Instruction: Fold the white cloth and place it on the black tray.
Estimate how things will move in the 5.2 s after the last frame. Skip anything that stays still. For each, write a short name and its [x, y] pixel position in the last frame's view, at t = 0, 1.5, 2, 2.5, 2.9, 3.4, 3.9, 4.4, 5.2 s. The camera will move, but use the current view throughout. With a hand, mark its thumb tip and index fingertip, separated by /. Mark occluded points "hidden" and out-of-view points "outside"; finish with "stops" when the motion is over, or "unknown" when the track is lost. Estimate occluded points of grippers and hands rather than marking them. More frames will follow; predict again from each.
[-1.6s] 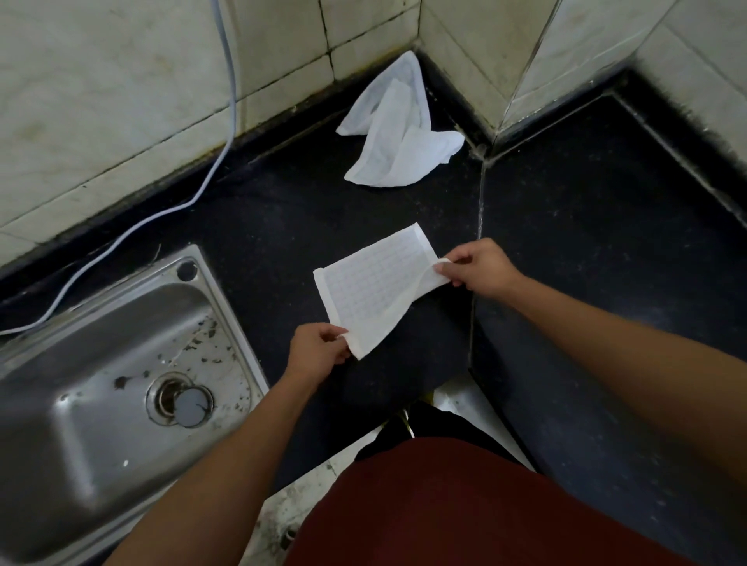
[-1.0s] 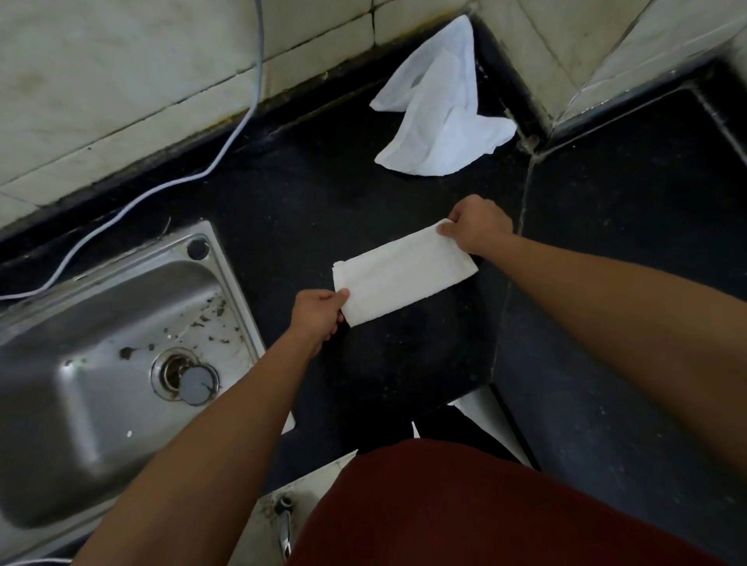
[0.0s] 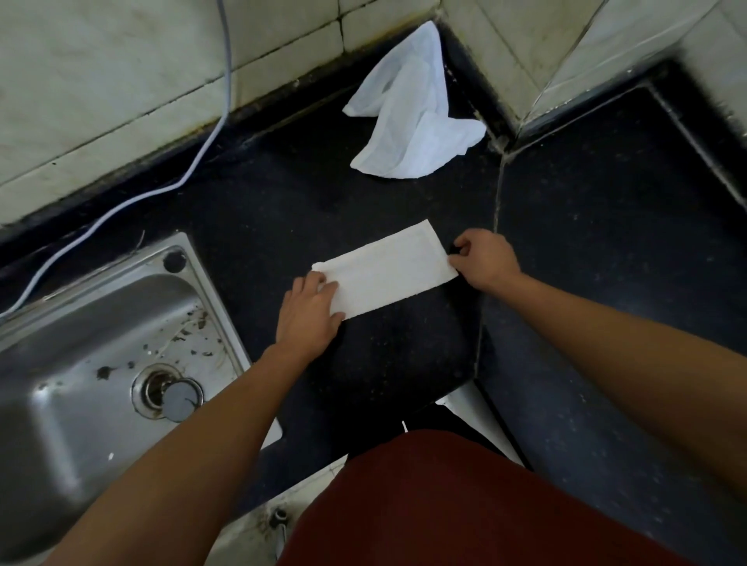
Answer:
white cloth: [385, 271] [341, 283] [345, 277] [347, 275] [354, 278] [437, 336] outside outside outside
left hand: [341, 310]/[332, 283] [242, 323]/[242, 316] [329, 294]/[326, 265] [336, 305]/[336, 284] [342, 312]/[340, 303] [393, 318]/[392, 311] [637, 501]/[633, 492] outside outside
right hand: [452, 256]/[456, 246] [308, 291]/[329, 277] [364, 251]/[351, 240] [371, 285]/[381, 276] [384, 280]/[376, 279] [456, 309]/[452, 298] [740, 565]/[723, 539] outside outside

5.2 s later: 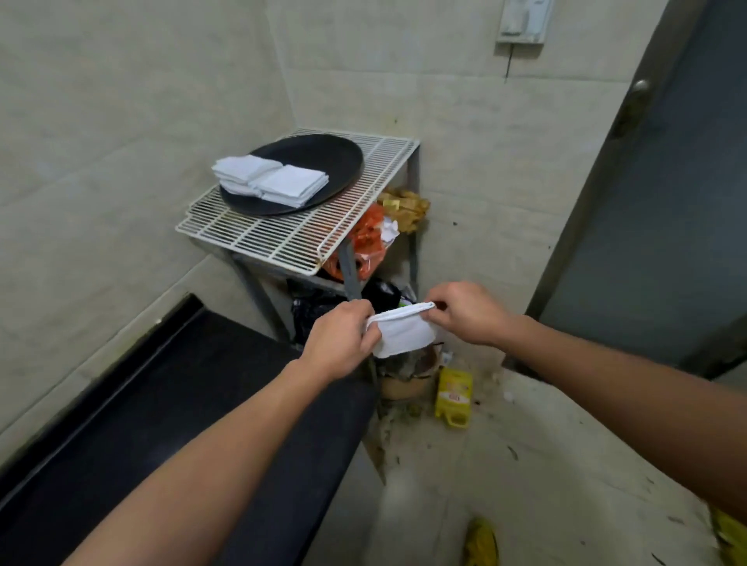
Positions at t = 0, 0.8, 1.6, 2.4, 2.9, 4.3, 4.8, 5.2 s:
white cloth: [403, 330] [310, 150] [293, 163] [312, 140] hidden hidden hidden hidden
left hand: [377, 321]/[367, 326] [278, 147]/[281, 159] [267, 163]/[259, 164] [264, 249]/[257, 249] outside unknown
right hand: [425, 310]/[431, 315] [315, 128]/[324, 139] [292, 146]/[288, 142] [276, 166]/[268, 169] [224, 446]/[217, 452] unknown

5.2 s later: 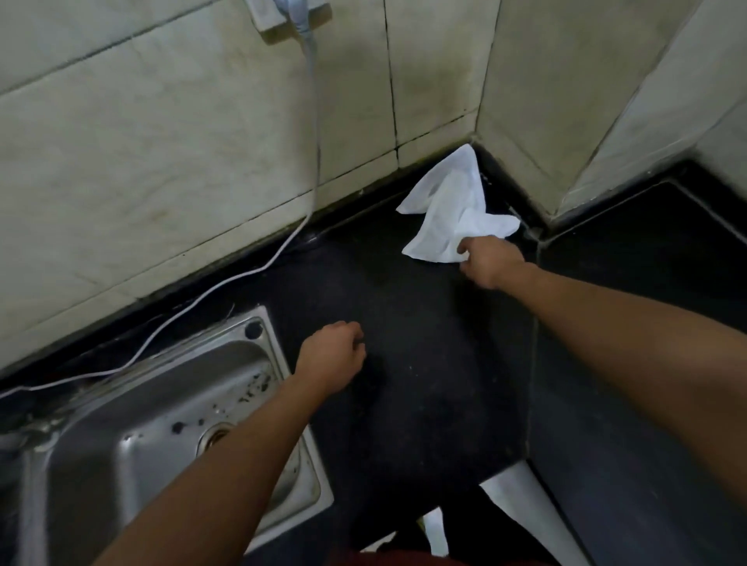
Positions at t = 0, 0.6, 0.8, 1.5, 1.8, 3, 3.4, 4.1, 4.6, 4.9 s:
white cloth: [453, 228] [455, 251] [449, 293] [451, 323] [444, 334] [449, 343] [448, 341] [458, 365] [456, 344] [456, 346]
left hand: [361, 339]/[358, 335] [374, 337]/[371, 337] [381, 350]/[380, 347] [421, 361]/[413, 367] [399, 376]/[388, 379] [413, 379]/[418, 370] [422, 421]/[419, 405] [408, 422]/[411, 422] [395, 321]/[400, 318] [398, 319]/[401, 316]
right hand: [465, 265]/[461, 248] [455, 293]/[456, 297] [458, 348]/[453, 345] [485, 330]/[474, 310] [509, 340]/[502, 337] [493, 323]/[494, 320] [505, 399]/[497, 380] [524, 427]/[521, 417] [518, 322]/[517, 313] [512, 318]/[515, 307]

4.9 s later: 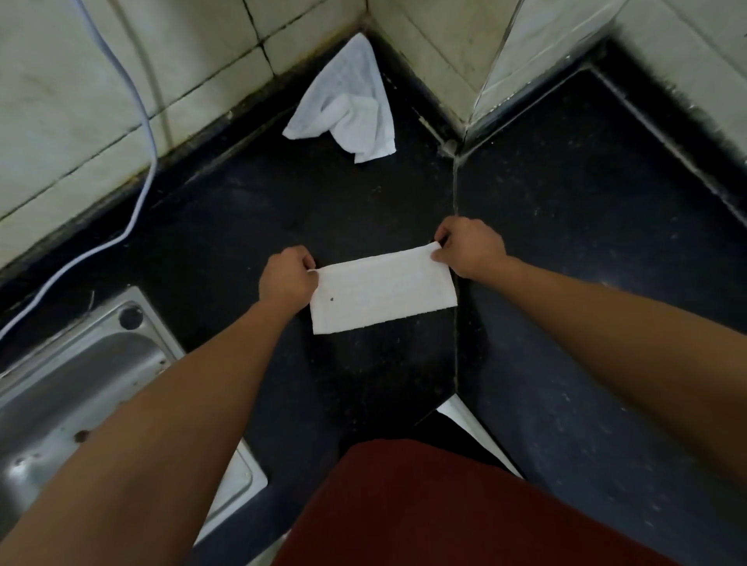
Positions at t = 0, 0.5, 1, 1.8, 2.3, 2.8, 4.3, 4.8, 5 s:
white cloth: [383, 288] [376, 287] [378, 289] [381, 288] [383, 281] [346, 292] [350, 306] [453, 429] [566, 535]
left hand: [308, 275]/[312, 271] [323, 323]/[321, 322] [324, 304]/[324, 294] [245, 304]/[243, 291] [332, 319]/[326, 284] [257, 338]/[246, 320] [319, 304]/[314, 251] [424, 411]/[422, 402] [544, 509]/[535, 491]
right hand: [435, 254]/[438, 240] [418, 302]/[417, 301] [429, 272]/[437, 266] [436, 274]/[448, 261] [434, 262]/[446, 260] [311, 297]/[324, 284] [362, 293]/[356, 290] [494, 437]/[482, 416] [619, 564]/[608, 533]

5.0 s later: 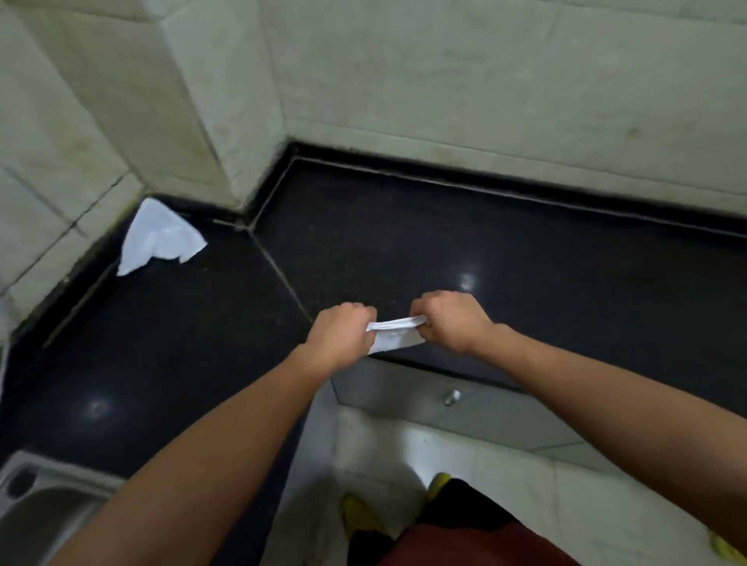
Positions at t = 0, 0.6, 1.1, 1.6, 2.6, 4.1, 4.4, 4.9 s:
white cloth: [396, 334] outside outside outside outside outside outside outside
left hand: [372, 327]/[368, 326] outside outside outside outside outside outside outside
right hand: [421, 323]/[414, 318] outside outside outside outside outside outside outside

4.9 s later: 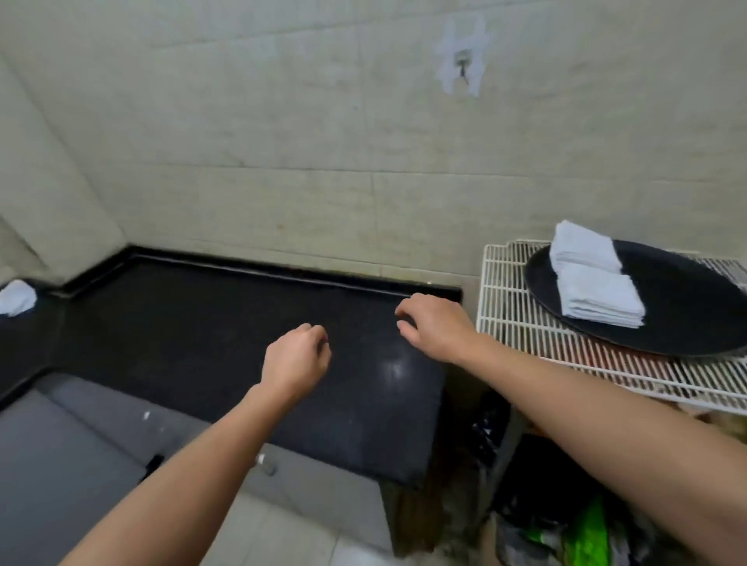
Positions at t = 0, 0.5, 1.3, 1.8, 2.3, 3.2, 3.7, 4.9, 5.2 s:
white cloth: [16, 298] [16, 298] [16, 298] [16, 298] [16, 298] outside outside outside outside
left hand: [327, 341]/[325, 343] outside outside outside outside outside outside outside outside
right hand: [397, 317]/[396, 308] [111, 390]/[117, 385] outside outside outside outside outside outside [12, 334]/[22, 334]

